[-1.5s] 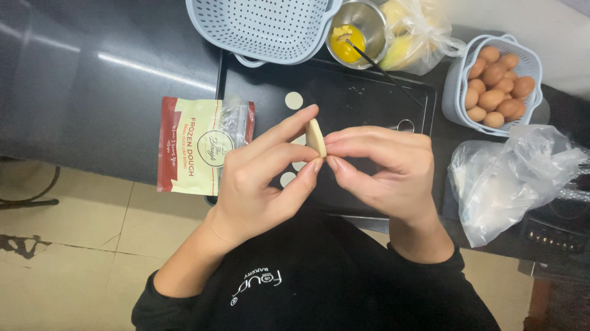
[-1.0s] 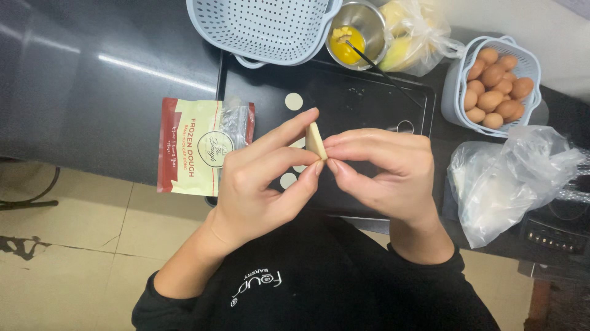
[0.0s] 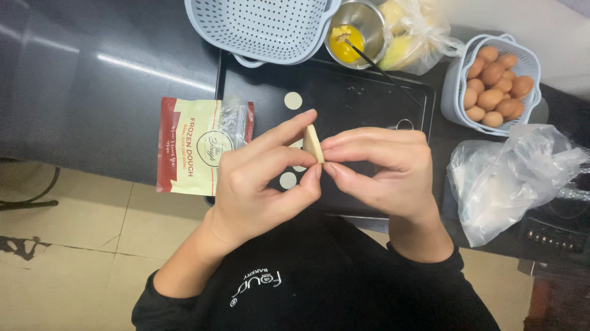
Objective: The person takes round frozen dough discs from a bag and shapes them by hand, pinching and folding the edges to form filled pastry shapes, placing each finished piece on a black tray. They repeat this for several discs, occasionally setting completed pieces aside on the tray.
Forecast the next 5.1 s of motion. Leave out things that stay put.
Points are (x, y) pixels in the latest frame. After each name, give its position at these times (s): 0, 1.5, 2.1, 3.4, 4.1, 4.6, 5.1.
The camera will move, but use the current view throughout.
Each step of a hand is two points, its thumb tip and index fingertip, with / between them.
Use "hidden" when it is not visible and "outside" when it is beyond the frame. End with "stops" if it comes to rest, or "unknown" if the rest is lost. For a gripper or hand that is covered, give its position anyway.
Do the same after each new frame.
stack of round dough discs: (313, 143) (315, 153) (305, 153) (313, 134) (312, 140) (315, 145) (317, 145)
left hand: (317, 169)/(308, 158) (312, 179)/(308, 166) (300, 170)/(289, 171) (312, 157)/(311, 146) (313, 165)/(307, 156) (316, 170)/(306, 164) (317, 170)/(308, 164)
right hand: (331, 165)/(329, 151) (327, 167)/(330, 159) (328, 146)/(330, 140) (329, 150)/(327, 141) (329, 160)/(326, 149) stops

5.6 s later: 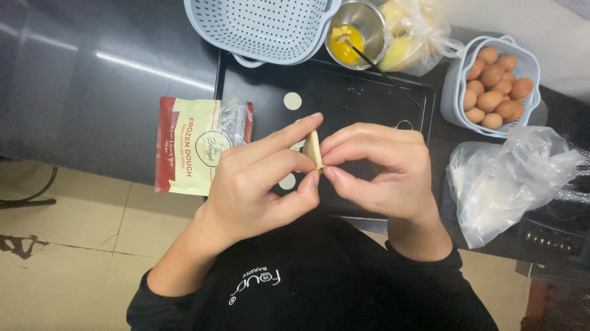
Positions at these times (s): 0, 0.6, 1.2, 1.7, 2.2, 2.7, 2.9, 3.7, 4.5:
stack of round dough discs: (314, 149) (305, 158) (313, 134) (313, 133) (314, 136) (318, 138) (317, 139) (315, 141) (311, 142)
left hand: (311, 174)/(303, 168) (294, 170)/(290, 171) (311, 163)/(311, 145) (312, 160)/(311, 145) (313, 162)/(308, 155) (316, 162)/(310, 155) (316, 163)/(308, 156) (316, 167)/(308, 161) (314, 169)/(307, 163)
right hand: (328, 170)/(329, 159) (349, 136)/(349, 137) (330, 157)/(328, 144) (329, 153)/(328, 143) (331, 157)/(328, 147) (334, 158)/(331, 148) (333, 158)/(332, 148) (332, 160)/(329, 149) (332, 164)/(327, 153)

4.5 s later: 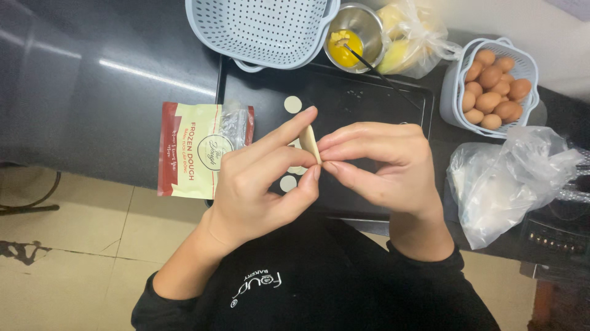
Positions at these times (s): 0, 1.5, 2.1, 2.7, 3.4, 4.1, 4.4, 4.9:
stack of round dough discs: (310, 143) (310, 155) (307, 156) (305, 153) (309, 138) (304, 138) (307, 154) (318, 135)
single round dough disc: hidden hidden hidden hidden hidden hidden (342, 122) (318, 175)
left hand: (313, 169)/(306, 163) (314, 179)/(306, 172) (312, 178)/(302, 174) (308, 177)/(297, 171) (309, 161)/(305, 154) (313, 162)/(303, 151) (295, 159)/(285, 161) (316, 165)/(313, 148)
right hand: (331, 164)/(326, 154) (329, 173)/(325, 161) (329, 173)/(323, 163) (325, 169)/(322, 159) (323, 156)/(324, 145) (321, 152)/(321, 146) (361, 113)/(362, 111) (325, 156)/(327, 141)

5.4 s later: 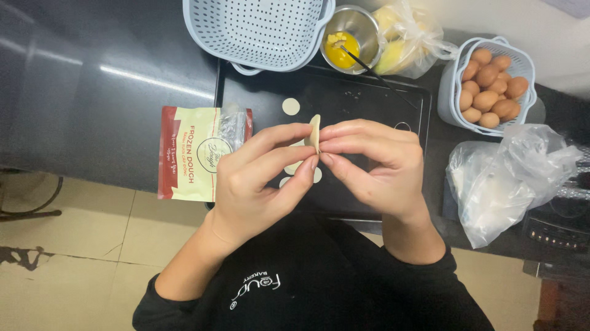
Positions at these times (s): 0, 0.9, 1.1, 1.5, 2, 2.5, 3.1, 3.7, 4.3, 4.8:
stack of round dough discs: (314, 133) (318, 127) (316, 123) (317, 123) (316, 119) (314, 125) (311, 137) (309, 141) (307, 140) (316, 147)
left hand: (312, 162)/(310, 145) (310, 151)/(316, 141) (312, 149)/(314, 138) (313, 147)/(314, 137) (316, 147)/(315, 134) (313, 149)/(316, 136) (314, 161)/(311, 147) (313, 164)/(307, 154) (310, 163)/(304, 153) (294, 164)/(289, 156)
right hand: (325, 155)/(323, 144) (323, 145)/(326, 137) (325, 142)/(326, 132) (327, 145)/(328, 132) (327, 140)/(330, 130) (328, 144)/(326, 133) (328, 154)/(326, 144) (328, 158)/(325, 146) (322, 154)/(319, 144) (339, 139)/(339, 135)

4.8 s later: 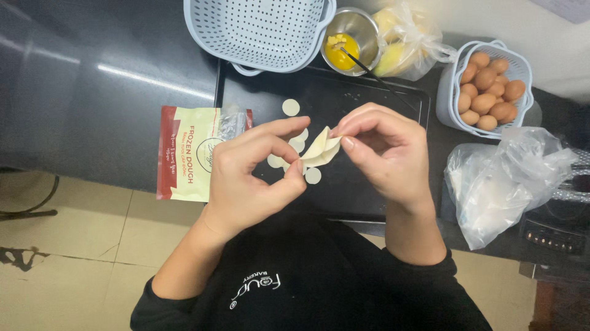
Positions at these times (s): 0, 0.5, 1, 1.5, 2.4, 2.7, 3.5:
stack of round dough discs: (319, 149) (315, 150) (329, 137) (334, 138) (342, 147) (343, 148) (338, 145)
left hand: (297, 166)/(292, 158) (297, 166)/(295, 158) (321, 161)/(317, 153) (326, 161)/(323, 145) (336, 172)/(333, 156) (336, 173)/(333, 156) (331, 175)/(330, 159)
right hand: (342, 141)/(342, 137) (331, 136)/(335, 131) (334, 162)/(335, 148) (338, 155)/(337, 145) (350, 165)/(352, 156) (351, 163)/(352, 153) (342, 165)/(346, 155)

